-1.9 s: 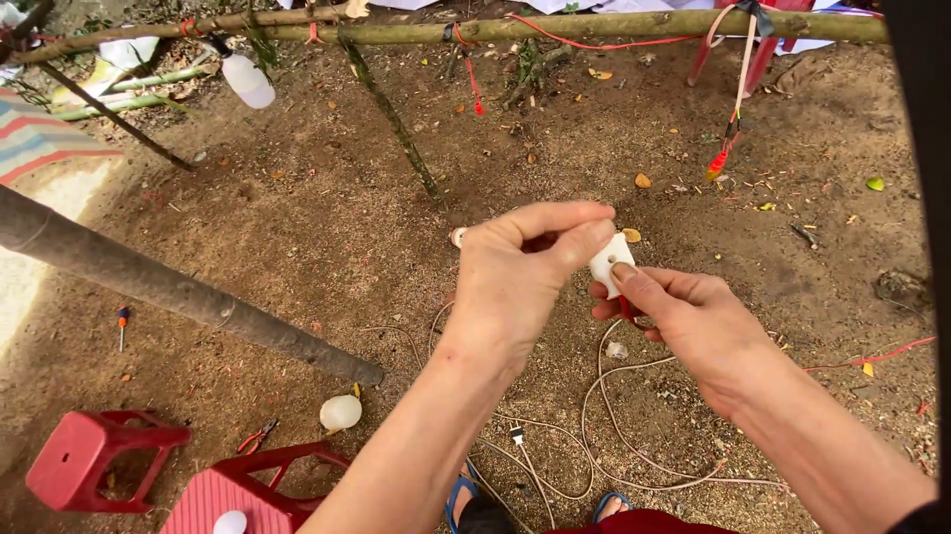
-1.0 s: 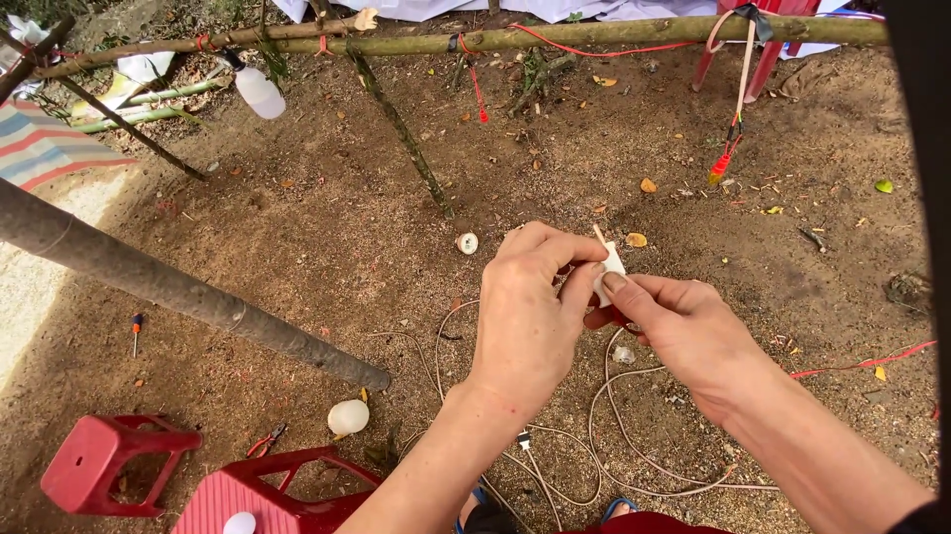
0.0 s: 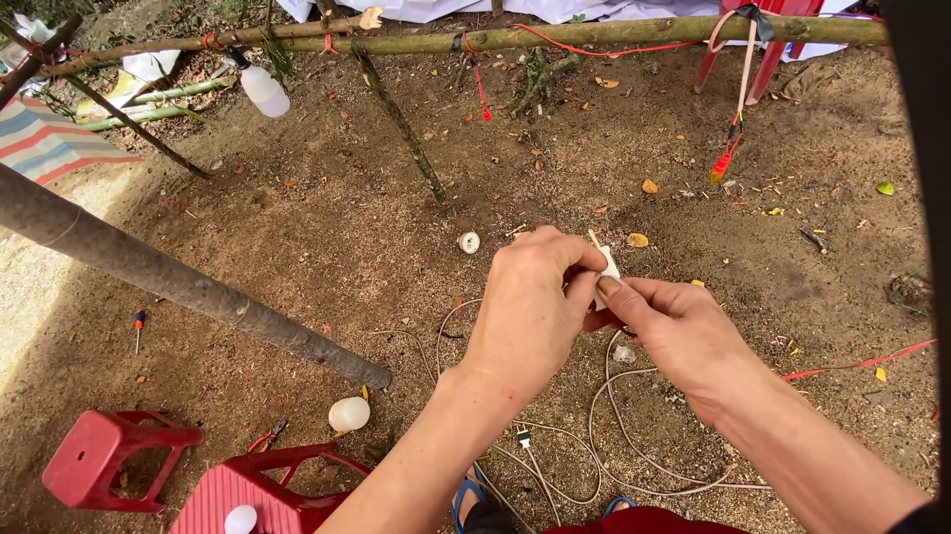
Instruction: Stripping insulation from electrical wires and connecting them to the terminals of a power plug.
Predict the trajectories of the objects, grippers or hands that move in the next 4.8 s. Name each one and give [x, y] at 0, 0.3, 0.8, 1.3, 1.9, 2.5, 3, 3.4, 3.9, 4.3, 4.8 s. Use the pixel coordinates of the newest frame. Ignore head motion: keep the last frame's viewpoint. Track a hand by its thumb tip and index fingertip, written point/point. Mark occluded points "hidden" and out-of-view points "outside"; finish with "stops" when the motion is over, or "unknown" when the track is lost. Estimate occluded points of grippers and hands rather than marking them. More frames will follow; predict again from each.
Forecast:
white two-pin power plug: [606, 273] [604, 275] [587, 275] [576, 276] [529, 282] [510, 284] [483, 277] [455, 267] [439, 294] [439, 300] [444, 293]
red electrical wire: [840, 368] [831, 360] [825, 364] [812, 353] [735, 345] [682, 316] [644, 289] [604, 304] [579, 305] [577, 330] [577, 312]
left hand: [588, 281]/[607, 275] [591, 287]/[610, 279] [588, 275]/[571, 265] [579, 282]/[572, 274] [524, 287]/[523, 272] [495, 282]/[508, 271] [471, 274]/[483, 262] [438, 268]/[455, 253] [420, 303]/[443, 280] stops
right hand: [596, 282]/[585, 298] [594, 287]/[583, 303] [591, 285]/[581, 301] [573, 286]/[570, 304] [546, 296]/[535, 308] [522, 270]/[531, 280] [483, 274]/[506, 266] [452, 271]/[471, 260] [446, 298]/[451, 296] [448, 307]/[450, 308] [451, 300]/[454, 300]

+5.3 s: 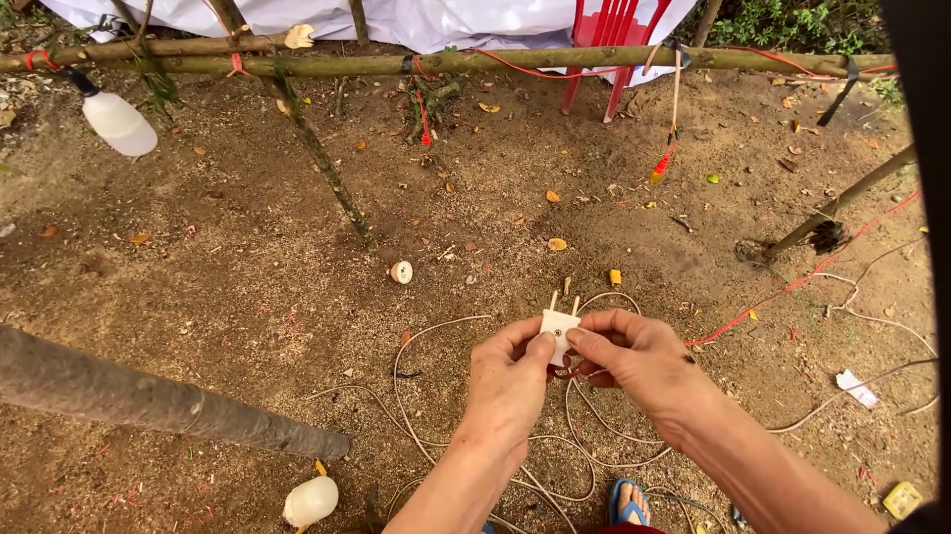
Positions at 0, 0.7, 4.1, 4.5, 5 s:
white two-pin power plug: [559, 334] [606, 367] [546, 405] [535, 398] [546, 403]
yellow and red screwdriver: hidden hidden hidden [455, 444] [488, 431]
red electrical wire: [750, 310] [816, 341] [725, 364] [727, 369] [735, 366]
left hand: [550, 343]/[557, 320] [604, 379]/[595, 359] unknown
right hand: [574, 340]/[572, 334] [735, 378]/[709, 373] [557, 413]/[551, 405] [551, 407]/[542, 390] [556, 406]/[550, 401]

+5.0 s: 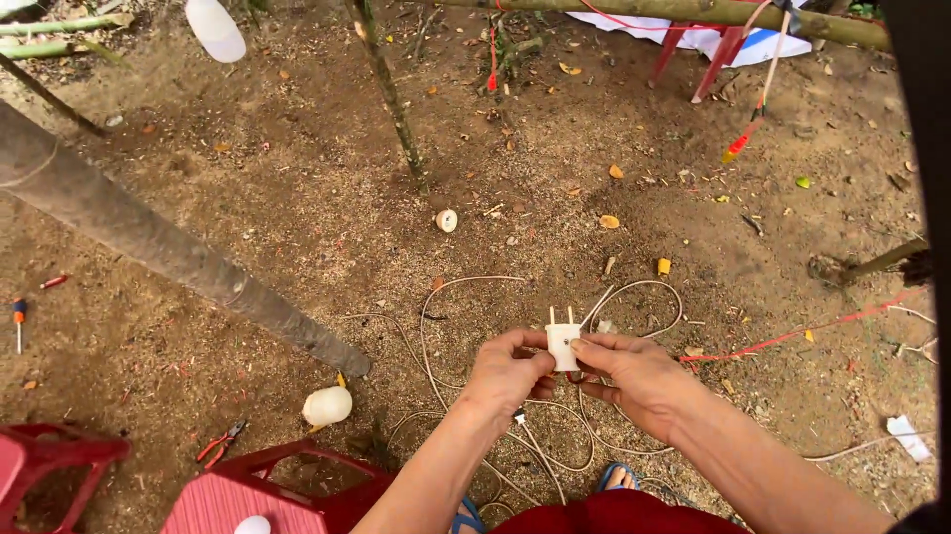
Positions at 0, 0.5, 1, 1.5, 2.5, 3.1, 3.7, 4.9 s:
white two-pin power plug: [565, 344] [538, 326] [564, 326] [564, 333] [548, 323] [537, 338] [532, 345] [531, 345]
yellow and red screwdriver: [503, 357] [534, 355] [563, 355] [568, 362] [613, 341] [603, 345] [592, 344] [594, 348]
red electrical wire: [773, 343] [747, 333] [775, 335] [781, 339] [789, 322] [784, 328] [772, 330] [783, 331]
left hand: [550, 364]/[550, 346] [527, 345]/[534, 335] [546, 326]/[546, 329] [565, 332]/[553, 330] [547, 325]/[544, 329] [534, 341]/[527, 339] [531, 347]/[522, 342] [530, 350]/[520, 343]
right hand: [574, 347]/[569, 343] [549, 329]/[543, 329] [567, 326]/[573, 328] [567, 335]/[572, 334] [621, 351]/[598, 337] [605, 344]/[597, 339] [594, 341]/[591, 340] [590, 365]/[588, 347]

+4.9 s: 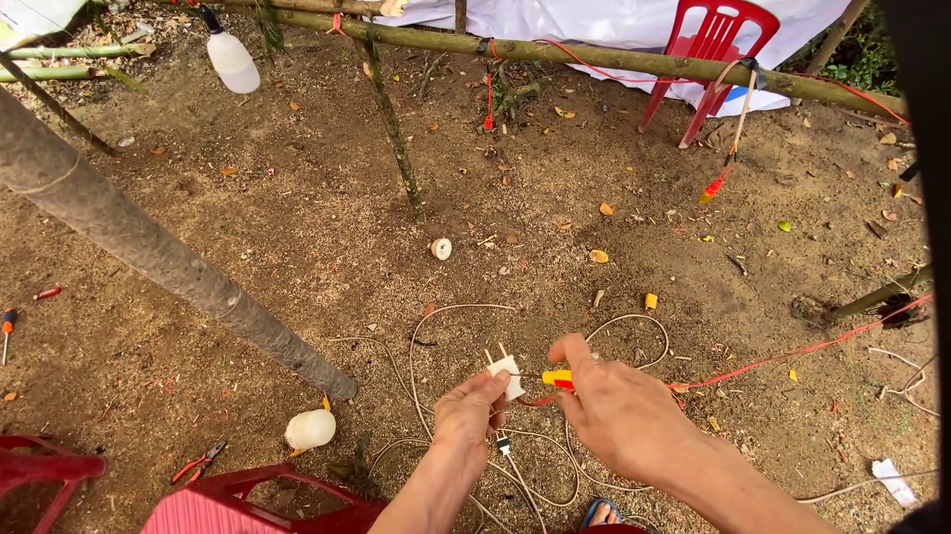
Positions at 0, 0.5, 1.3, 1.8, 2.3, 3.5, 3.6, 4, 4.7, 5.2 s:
white two-pin power plug: [507, 375] [505, 377] [510, 379] [508, 383] [513, 389] [502, 392] stops
yellow and red screwdriver: [560, 378] [559, 370] [563, 375] [561, 387] [564, 385] [541, 373] [541, 374] [536, 373] [540, 374] [536, 385]
left hand: [505, 380]/[496, 373] [503, 380]/[494, 375] [509, 384]/[499, 377] [507, 387]/[498, 380] [511, 392]/[500, 386] [499, 395]/[490, 392] stops
right hand: [556, 394]/[556, 378] [563, 383]/[567, 378] [558, 375]/[575, 387] [563, 405]/[556, 385] [557, 400]/[564, 395] [540, 385]/[548, 390] [542, 389]/[544, 382] [543, 388]/[537, 374] [540, 388]/[546, 382] [541, 402]/[544, 394]

